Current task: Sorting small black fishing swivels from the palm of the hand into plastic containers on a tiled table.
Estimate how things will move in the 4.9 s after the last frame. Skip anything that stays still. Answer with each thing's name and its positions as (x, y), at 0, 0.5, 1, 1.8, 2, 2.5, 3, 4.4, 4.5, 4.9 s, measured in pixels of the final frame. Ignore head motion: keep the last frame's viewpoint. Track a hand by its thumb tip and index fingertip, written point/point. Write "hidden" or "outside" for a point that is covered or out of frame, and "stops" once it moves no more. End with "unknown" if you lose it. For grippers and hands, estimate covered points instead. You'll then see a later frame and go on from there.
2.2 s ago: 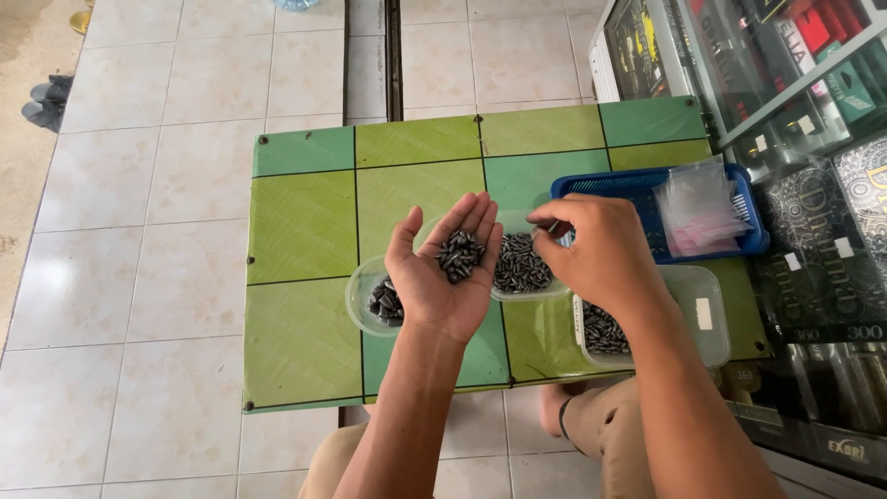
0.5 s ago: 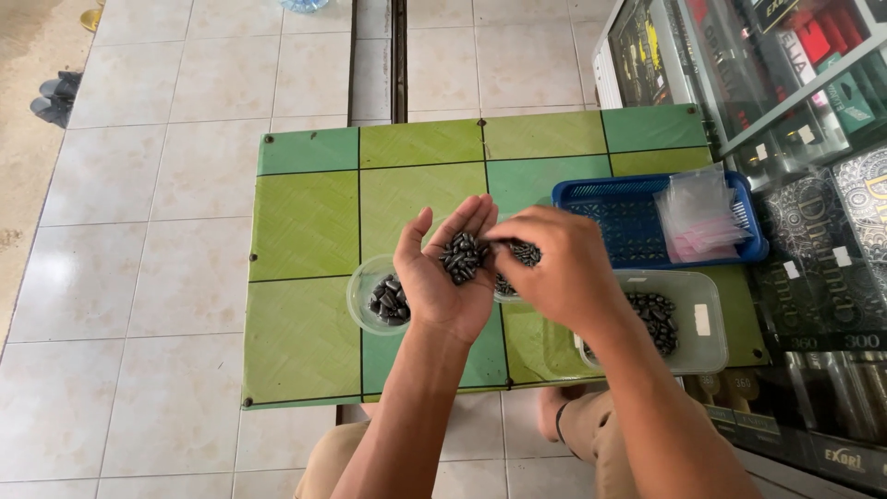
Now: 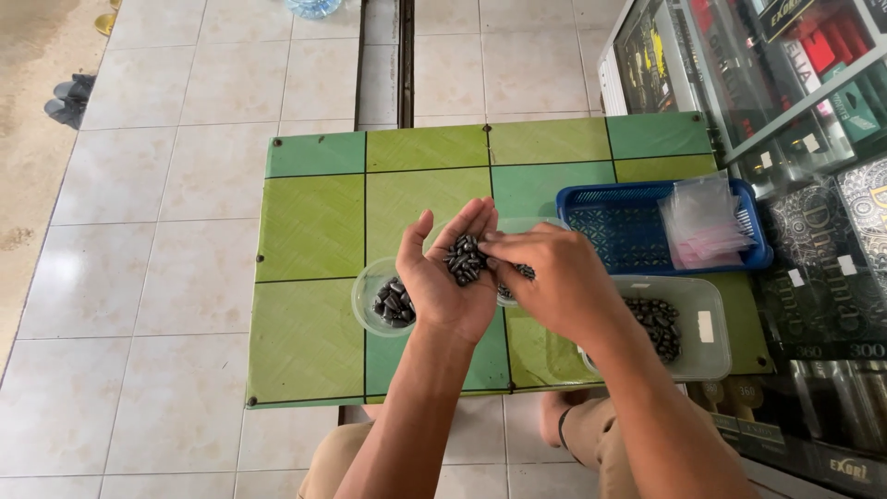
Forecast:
handful of small black fishing swivels: (466, 259) (468, 258) (466, 257) (462, 256) (463, 257) (468, 256) (461, 256) (420, 263) (425, 264) (449, 259)
left hand: (430, 215)/(479, 204) (438, 217)/(482, 204) (437, 217)/(481, 200) (422, 213)/(473, 198) (424, 214)/(476, 199) (426, 212)/(482, 200) (434, 215)/(479, 203) (398, 224)/(433, 201) (406, 222)/(439, 203) (455, 238)/(454, 201)
right hand: (494, 259)/(477, 249) (548, 236)/(536, 225) (493, 256)/(480, 244) (490, 252)/(488, 245) (486, 252)/(487, 248) (495, 254)/(490, 245) (535, 239)/(534, 243) (438, 250)/(426, 256) (446, 252)/(434, 256) (496, 232)/(487, 227)

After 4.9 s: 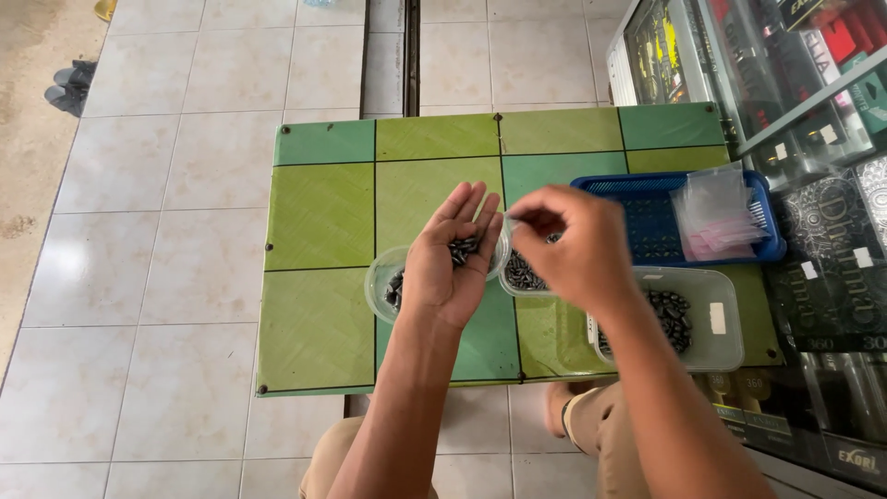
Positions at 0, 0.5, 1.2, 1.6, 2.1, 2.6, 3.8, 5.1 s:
left hand: (470, 229)/(468, 191) (418, 208)/(464, 185) (429, 206)/(471, 187) stops
right hand: (513, 223)/(505, 217) (488, 256)/(465, 242) (555, 219)/(548, 214) (479, 252)/(463, 244) (476, 249)/(460, 254) (554, 221)/(543, 232) (501, 232)/(484, 213) (490, 260)/(472, 254)

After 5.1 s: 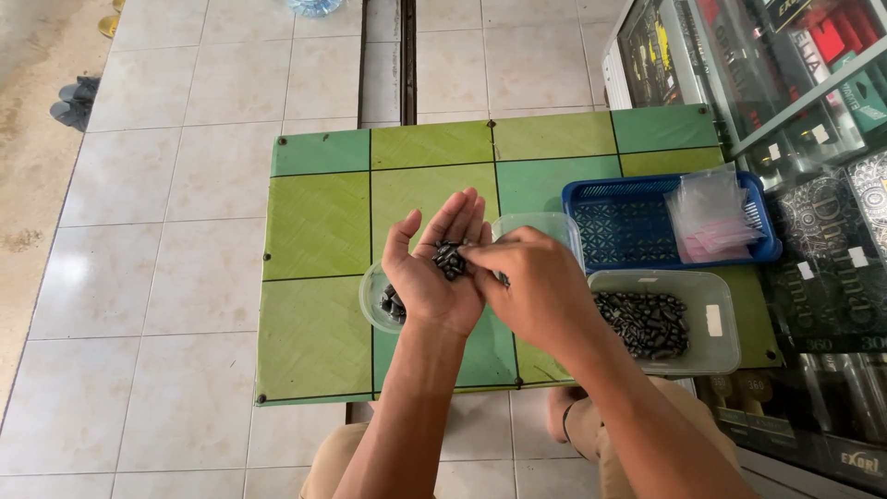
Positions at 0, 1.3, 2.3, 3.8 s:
handful of small black fishing swivels: (449, 261) (443, 261) (430, 255) (454, 250)
left hand: (418, 215)/(463, 197) (406, 218)/(454, 195) (403, 212)/(436, 195) (449, 214)/(464, 187)
right hand: (481, 266)/(464, 261) (480, 245)/(471, 239) (486, 235)/(490, 228) (541, 232)/(535, 243)

